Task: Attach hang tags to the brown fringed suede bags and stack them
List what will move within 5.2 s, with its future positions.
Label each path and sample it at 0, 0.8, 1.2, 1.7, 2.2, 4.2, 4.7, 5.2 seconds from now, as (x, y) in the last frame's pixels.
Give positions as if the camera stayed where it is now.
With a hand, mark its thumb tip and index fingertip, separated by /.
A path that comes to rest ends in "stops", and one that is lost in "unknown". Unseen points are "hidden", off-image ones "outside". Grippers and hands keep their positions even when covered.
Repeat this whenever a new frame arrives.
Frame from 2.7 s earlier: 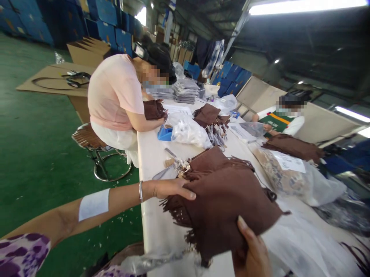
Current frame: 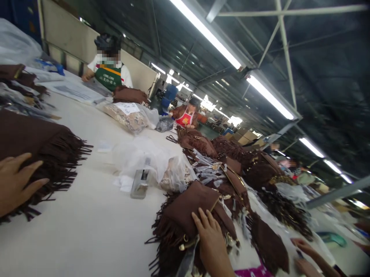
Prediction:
brown fringed suede bag: (190, 212) (78, 241) (85, 253) (83, 242) (84, 239) (80, 225) stops
right hand: (207, 233)/(194, 211) (36, 276)/(46, 253) (113, 228)/(115, 225) (95, 247)/(103, 249) (97, 239)/(104, 239) (189, 184)/(187, 184) (198, 174)/(196, 175) (197, 171)/(195, 172)

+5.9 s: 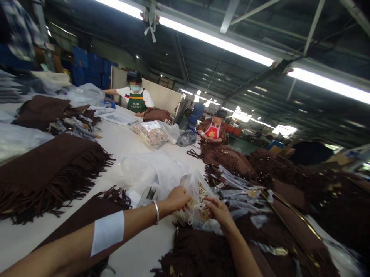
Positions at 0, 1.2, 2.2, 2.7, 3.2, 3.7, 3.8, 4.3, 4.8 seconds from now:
left hand: (190, 201)/(189, 202) outside outside outside outside outside outside outside outside
right hand: (204, 202)/(203, 201) outside/(70, 268) outside outside outside outside outside outside outside

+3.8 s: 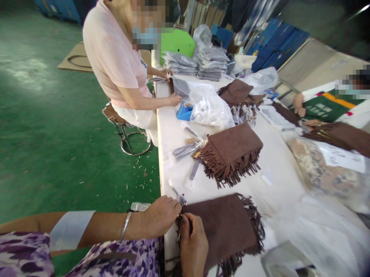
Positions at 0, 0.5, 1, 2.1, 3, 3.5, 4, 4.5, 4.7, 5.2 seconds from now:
kraft hang tag with string: (184, 221) hidden hidden hidden hidden hidden (179, 235) (178, 236) (183, 233) (186, 231)
left hand: (173, 217)/(176, 215) (173, 220)/(174, 216) (170, 222)/(172, 220) (171, 216)/(170, 222) (172, 224)/(176, 225) (172, 226)/(172, 233) (167, 208)/(169, 211) (175, 203)/(176, 203) (175, 200)/(176, 202) (169, 206)/(167, 211)
right hand: (187, 219)/(184, 218) (183, 220)/(181, 219) (186, 220)/(183, 220) (183, 217)/(178, 220) (181, 221)/(177, 228) (182, 227)/(176, 228) (192, 233)/(188, 226) (185, 237)/(182, 239) (188, 232)/(188, 234) (190, 229)/(189, 226)

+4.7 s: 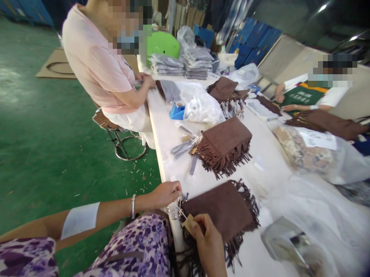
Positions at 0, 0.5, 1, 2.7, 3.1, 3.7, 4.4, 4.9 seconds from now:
brown fringed suede bag: (219, 212) (219, 212) (219, 212) (219, 212) (219, 212) (219, 212) (213, 215) (227, 198)
kraft hang tag with string: (190, 224) (193, 221) (192, 222) (177, 221) (174, 225) (171, 221) (163, 207) (156, 218)
left hand: (179, 195)/(180, 197) (174, 202)/(173, 206) (172, 203)/(174, 205) (183, 215)/(184, 207) (177, 219)/(181, 210) (168, 213)/(173, 207) (179, 187)/(182, 186) (203, 204)/(201, 204)
right hand: (195, 222)/(195, 224) (197, 218)/(195, 217) (196, 219)/(196, 217) unknown

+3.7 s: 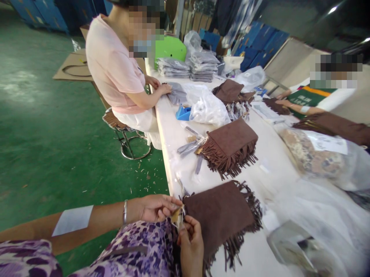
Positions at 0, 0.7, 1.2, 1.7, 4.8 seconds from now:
brown fringed suede bag: (220, 214) (219, 213) (235, 193) (244, 135) (273, 123)
kraft hang tag with string: (177, 217) (169, 204) (165, 212) hidden hidden
left hand: (175, 209)/(179, 204) (185, 185)/(188, 184) (210, 200)/(208, 201) (233, 137)/(237, 125) unknown
right hand: (184, 224)/(186, 219) (226, 227)/(238, 234) unknown

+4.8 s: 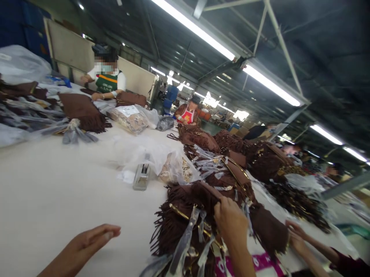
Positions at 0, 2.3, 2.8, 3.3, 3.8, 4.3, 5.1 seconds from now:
brown fringed suede bag: (194, 208) hidden (56, 210) stops
kraft hang tag with string: hidden hidden (187, 172) (159, 171) (96, 203) (96, 216) outside
right hand: (220, 204)/(219, 207) (188, 172)/(189, 173) (189, 172)/(191, 173) (163, 172)/(164, 175) (102, 203)/(107, 204) (100, 219)/(102, 220) outside

